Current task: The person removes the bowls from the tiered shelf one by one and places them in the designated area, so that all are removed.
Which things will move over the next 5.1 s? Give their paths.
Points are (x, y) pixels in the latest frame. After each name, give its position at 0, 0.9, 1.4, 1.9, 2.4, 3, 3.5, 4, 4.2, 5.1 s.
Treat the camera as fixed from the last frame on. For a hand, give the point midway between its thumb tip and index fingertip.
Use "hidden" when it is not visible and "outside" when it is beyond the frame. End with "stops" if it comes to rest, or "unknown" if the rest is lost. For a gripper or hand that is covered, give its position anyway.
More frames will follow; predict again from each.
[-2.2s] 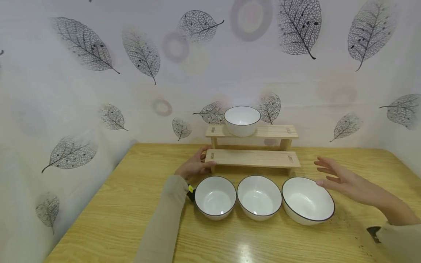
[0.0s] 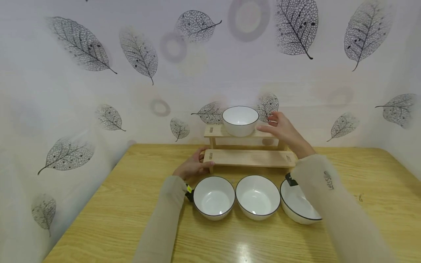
white bowl with dark rim: (240, 121) (240, 121) (239, 121) (243, 121) (256, 115) (273, 117) (282, 119) (292, 129) (295, 131) (313, 141)
right hand: (265, 118) (248, 117) (243, 118) (248, 117) (260, 112) (278, 114) (287, 117) (297, 126) (301, 129) (319, 140)

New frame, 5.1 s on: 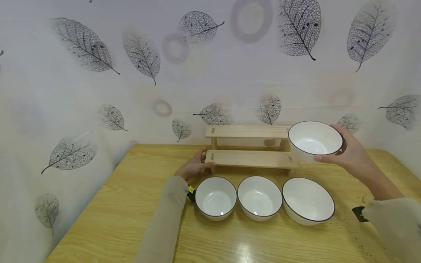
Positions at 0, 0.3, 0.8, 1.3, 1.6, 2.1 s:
white bowl with dark rim: (315, 142) (322, 145) (333, 155) (341, 166) (343, 170) (348, 179)
right hand: (322, 141) (329, 146) (340, 155) (348, 165) (348, 169) (352, 177)

